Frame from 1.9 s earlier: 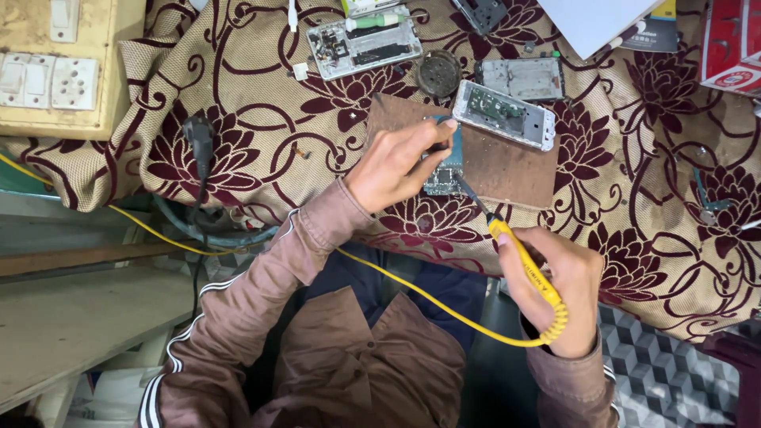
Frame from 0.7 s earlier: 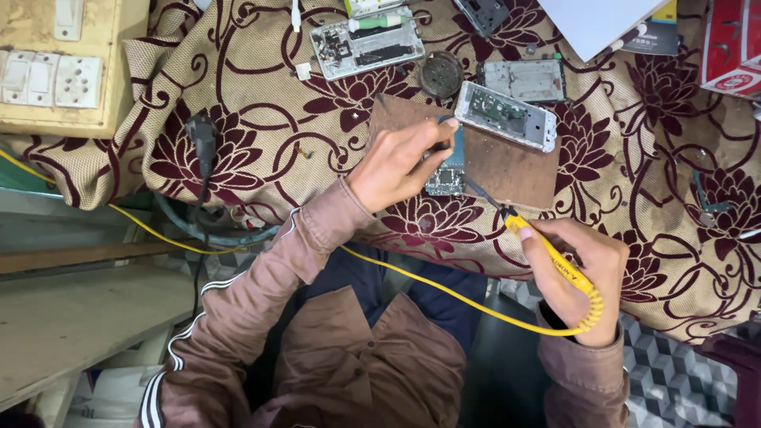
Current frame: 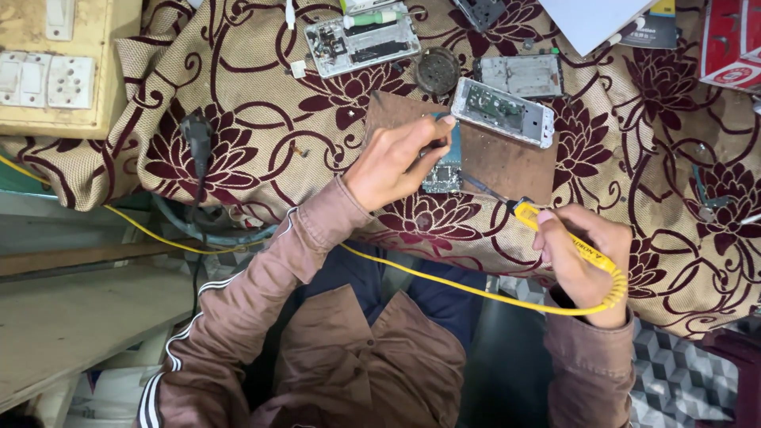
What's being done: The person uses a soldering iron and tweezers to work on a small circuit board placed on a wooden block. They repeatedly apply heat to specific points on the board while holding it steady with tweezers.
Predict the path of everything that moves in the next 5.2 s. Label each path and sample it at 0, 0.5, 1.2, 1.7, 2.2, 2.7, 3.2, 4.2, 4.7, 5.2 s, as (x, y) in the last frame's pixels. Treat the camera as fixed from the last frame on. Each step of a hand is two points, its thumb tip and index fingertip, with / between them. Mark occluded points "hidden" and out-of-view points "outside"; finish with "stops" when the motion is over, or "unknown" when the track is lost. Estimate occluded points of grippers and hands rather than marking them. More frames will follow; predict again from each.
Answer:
yellow soldering iron: (541, 222) (539, 227) (542, 223) (541, 222) (536, 227) (543, 220) (539, 228) (510, 247) (527, 232) (521, 239)
right hand: (545, 218)/(538, 237) (531, 235)/(527, 223) (546, 224)/(541, 243) (541, 215)/(534, 231) (528, 230)/(528, 220) (549, 208)/(539, 233) (539, 226)/(537, 220) (497, 246)/(503, 228) (530, 217)/(531, 239) (509, 239)/(516, 227)

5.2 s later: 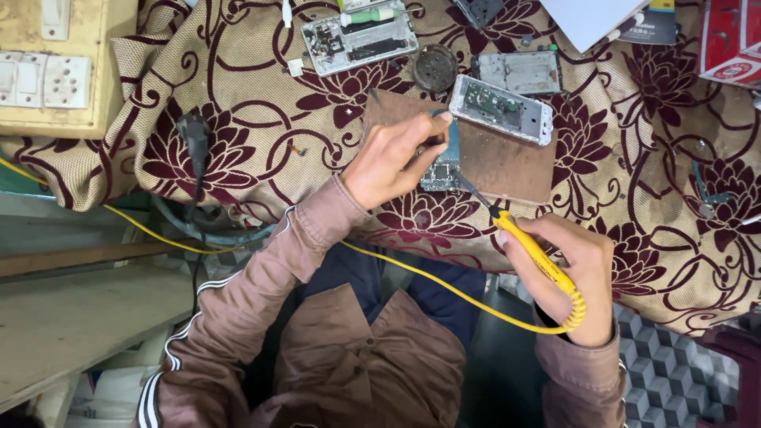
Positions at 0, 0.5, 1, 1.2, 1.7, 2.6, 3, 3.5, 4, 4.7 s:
yellow soldering iron: (520, 238) (525, 231) (516, 238) (519, 233) (532, 232) (531, 227) (525, 236) (526, 236) (526, 234) (531, 229)
right hand: (507, 238)/(515, 226) (526, 217)/(525, 239) (503, 237)/(509, 226) (517, 224)/(525, 237) (531, 230)/(533, 223) (536, 215)/(532, 237) (515, 237)/(522, 226) (522, 237)/(521, 242) (520, 232)/(524, 235) (534, 218)/(531, 241)

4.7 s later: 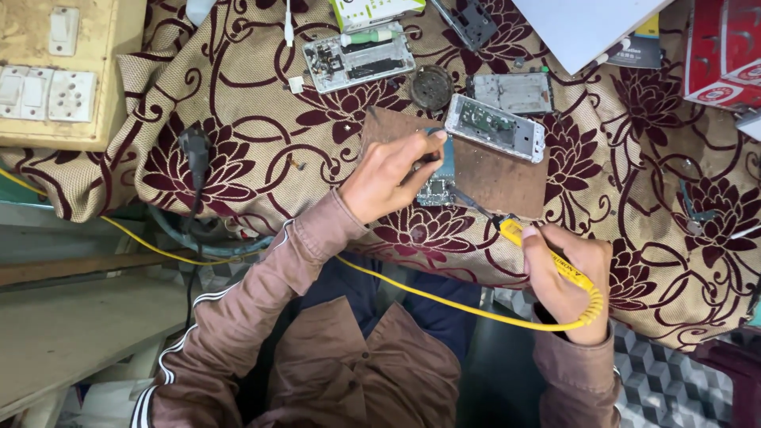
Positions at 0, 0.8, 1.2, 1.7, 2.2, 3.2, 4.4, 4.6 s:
yellow soldering iron: (526, 241) (524, 246) (526, 246) (524, 246) (527, 245) (540, 232) stops
right hand: (529, 231)/(526, 254) (512, 245)/(511, 244) (516, 240)/(520, 255) (517, 244)/(519, 245) (518, 244)/(520, 236) (535, 233)/(538, 224) (536, 234)/(536, 227) (541, 226)/(537, 236)

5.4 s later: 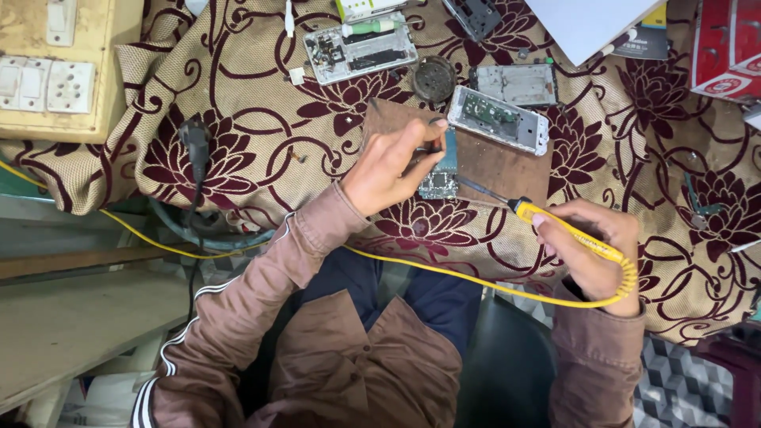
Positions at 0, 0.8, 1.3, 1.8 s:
right hand: (543, 223)/(539, 222) (544, 221)/(539, 241) (536, 232)/(533, 225) (544, 229)/(539, 223)

